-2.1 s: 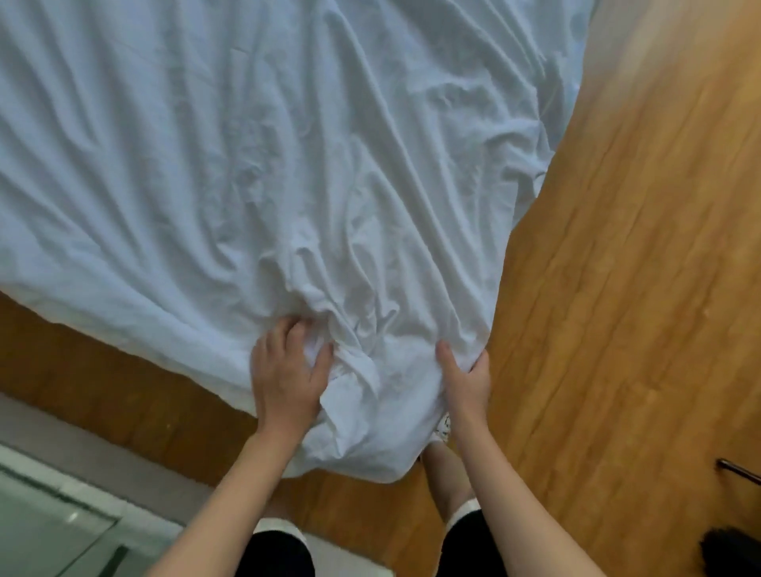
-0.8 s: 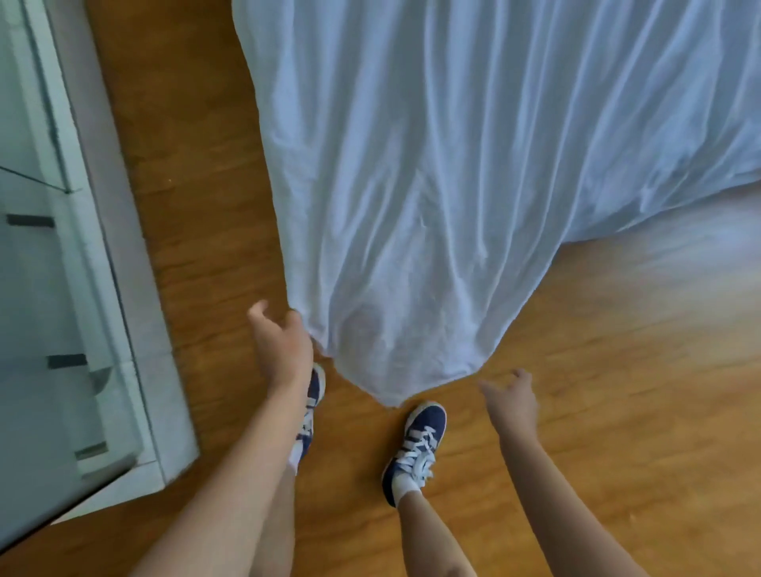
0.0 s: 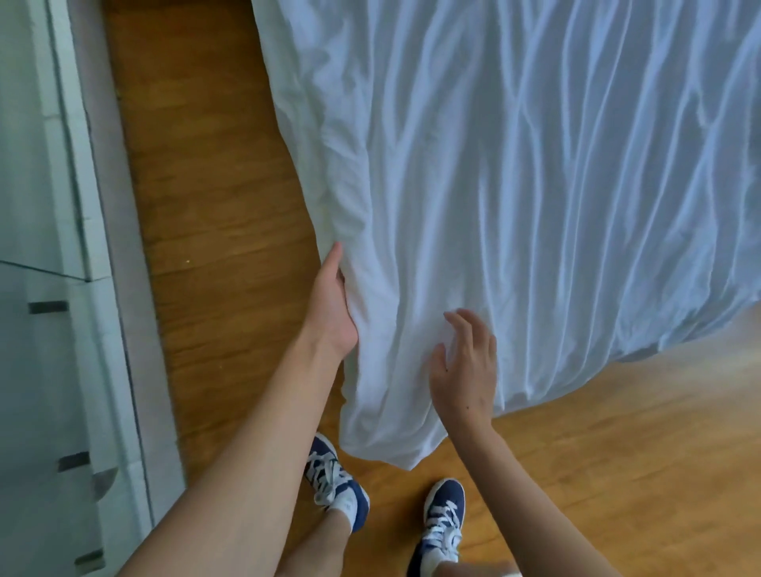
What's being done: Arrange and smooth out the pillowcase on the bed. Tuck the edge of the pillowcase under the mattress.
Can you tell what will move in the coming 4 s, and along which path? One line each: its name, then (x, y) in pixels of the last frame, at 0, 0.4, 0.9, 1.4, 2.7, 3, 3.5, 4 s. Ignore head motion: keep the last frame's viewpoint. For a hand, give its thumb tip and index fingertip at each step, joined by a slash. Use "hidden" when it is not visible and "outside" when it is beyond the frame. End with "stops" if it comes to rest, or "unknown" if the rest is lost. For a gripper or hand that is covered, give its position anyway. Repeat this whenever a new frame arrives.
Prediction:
white duvet cover: (499, 190) (508, 163) (479, 140) (463, 113) (498, 168) (555, 195) (582, 268) (644, 270)
left hand: (345, 240)/(379, 248) (372, 150)/(369, 148) (306, 170)/(324, 179) (297, 15)/(317, 25) (384, 304)/(346, 296) (524, 348)/(497, 321) (557, 387)/(565, 343) (577, 350)/(561, 331)
right hand: (440, 348)/(447, 318) (445, 330)/(447, 311) (432, 247)/(428, 228) (430, 251)/(425, 230) (424, 249)/(420, 222) (507, 301)/(484, 275) (699, 334)/(696, 291) (684, 302)/(693, 278)

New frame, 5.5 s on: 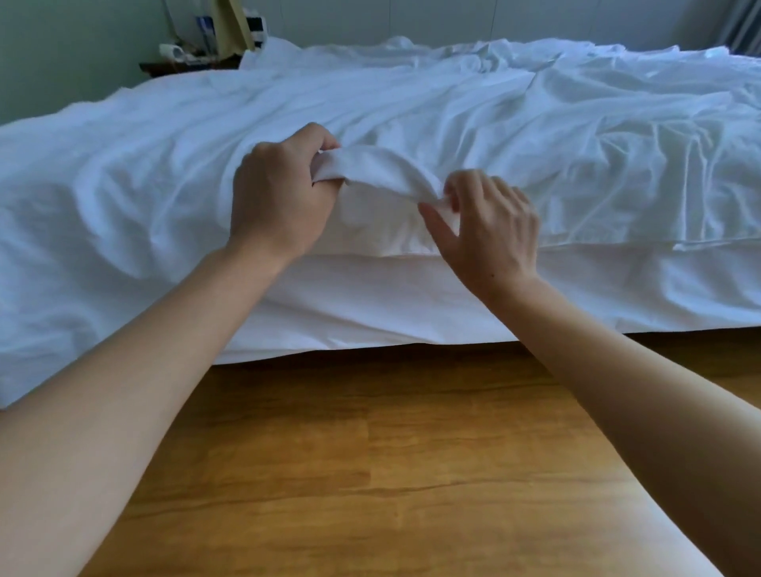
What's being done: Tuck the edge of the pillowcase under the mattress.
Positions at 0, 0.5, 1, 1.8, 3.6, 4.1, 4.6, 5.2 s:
white duvet cover: (380, 131) (376, 98) (382, 115) (400, 108) (376, 196) (366, 189) (391, 183) (410, 181)
left hand: (332, 159)/(332, 148) (257, 98)/(272, 83) (323, 199)/(316, 200) (312, 135)/(300, 144) (349, 333)/(350, 336) (340, 272)/(332, 272) (344, 293)/(352, 290) (351, 308)/(321, 316)
right hand: (423, 205)/(449, 194) (527, 103)/(528, 127) (569, 27)/(573, 63) (549, 113)/(532, 84) (534, 297)/(534, 285) (516, 272)/(482, 246) (569, 197)/(577, 200) (655, 129)/(613, 136)

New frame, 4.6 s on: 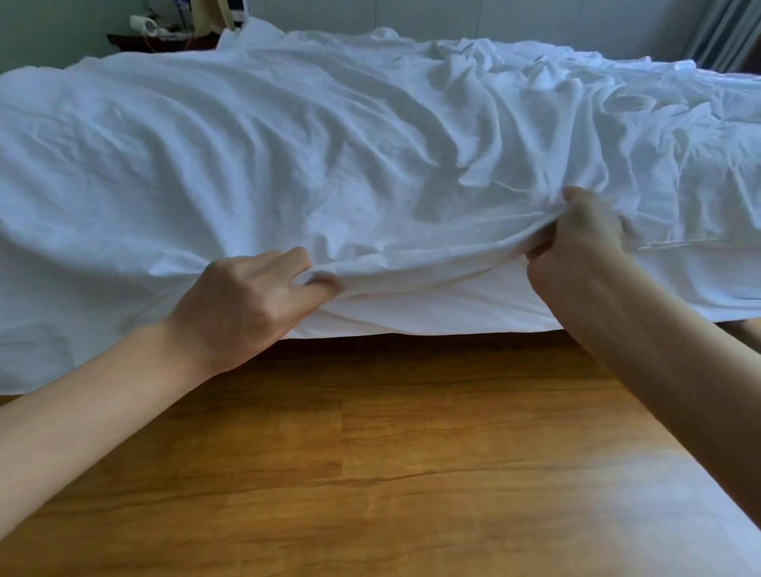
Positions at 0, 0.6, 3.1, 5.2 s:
white duvet cover: (369, 167) (388, 166) hidden hidden
left hand: (318, 277)/(326, 275) (324, 293)/(294, 300) unknown
right hand: (543, 190)/(551, 194) (625, 127)/(587, 133) unknown

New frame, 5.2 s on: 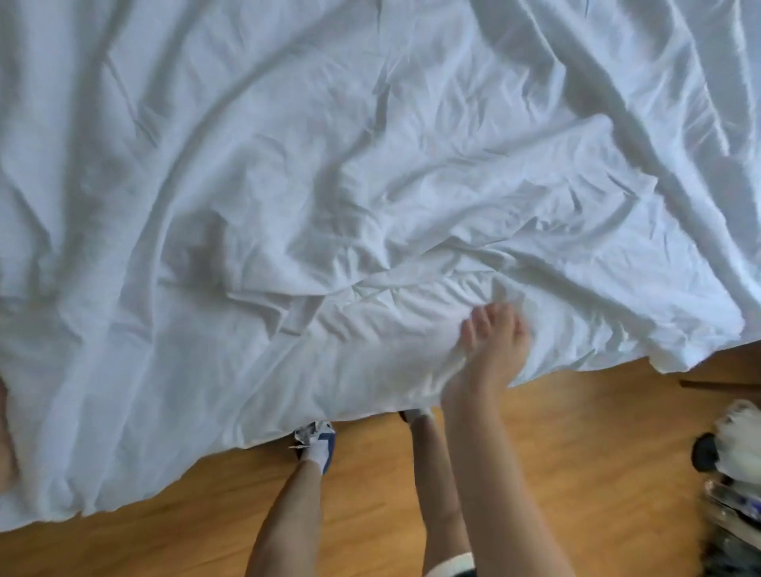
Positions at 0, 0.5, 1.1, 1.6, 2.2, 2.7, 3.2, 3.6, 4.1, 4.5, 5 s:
white duvet cover: hidden hidden outside outside (37, 30) (103, 66) (203, 159) (358, 134) (458, 230) (460, 200) (416, 209)

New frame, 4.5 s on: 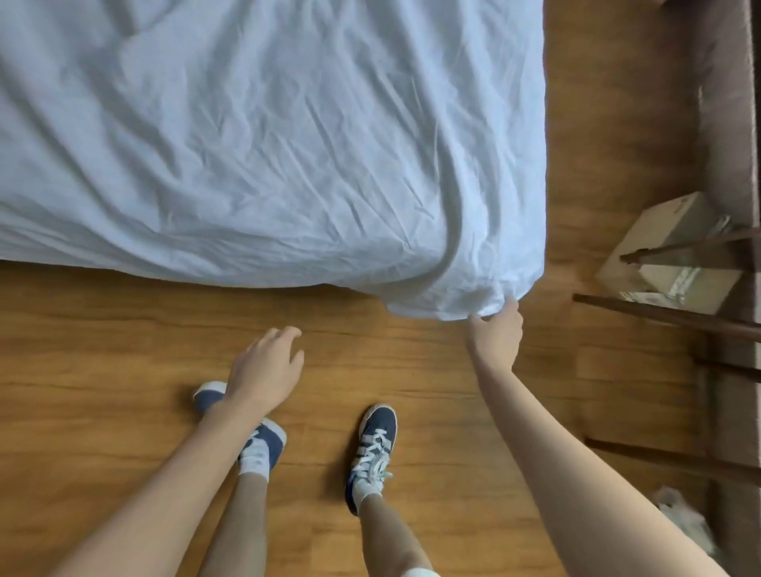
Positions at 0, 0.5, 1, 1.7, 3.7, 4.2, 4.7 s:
white duvet cover: (297, 143) (254, 143) (254, 143) (284, 139) (344, 147) (370, 67) (354, 138)
left hand: (300, 342)/(298, 321) (181, 300)/(179, 287) (234, 287)/(225, 280) (254, 308)/(244, 294) (264, 304)/(277, 300) (221, 252)/(233, 241) (270, 291)/(280, 284)
right hand: (477, 313)/(505, 292) (299, 276)/(305, 275) (291, 291)/(308, 284) (348, 303)/(354, 281) (401, 315)/(416, 309) unknown

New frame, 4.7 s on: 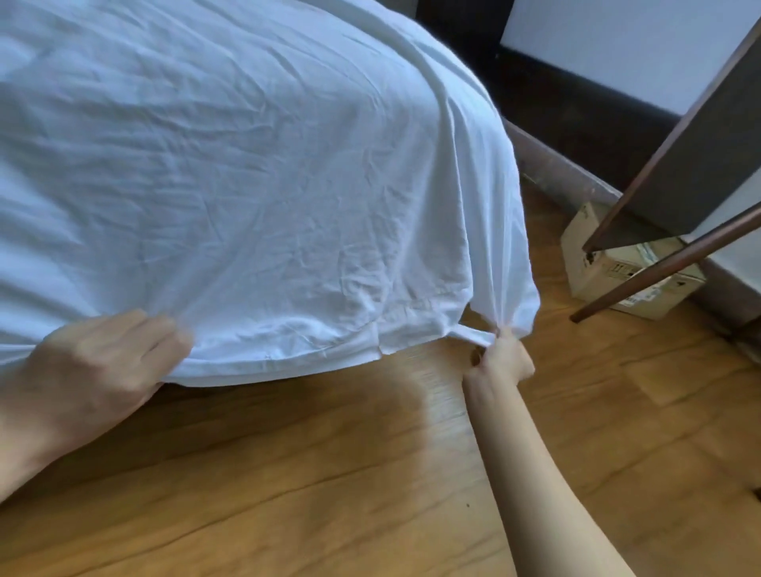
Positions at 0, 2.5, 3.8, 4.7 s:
white duvet cover: (262, 184) outside outside outside
left hand: (143, 338)/(167, 336) (256, 69)/(223, 91) outside outside
right hand: (495, 344)/(494, 345) outside outside outside

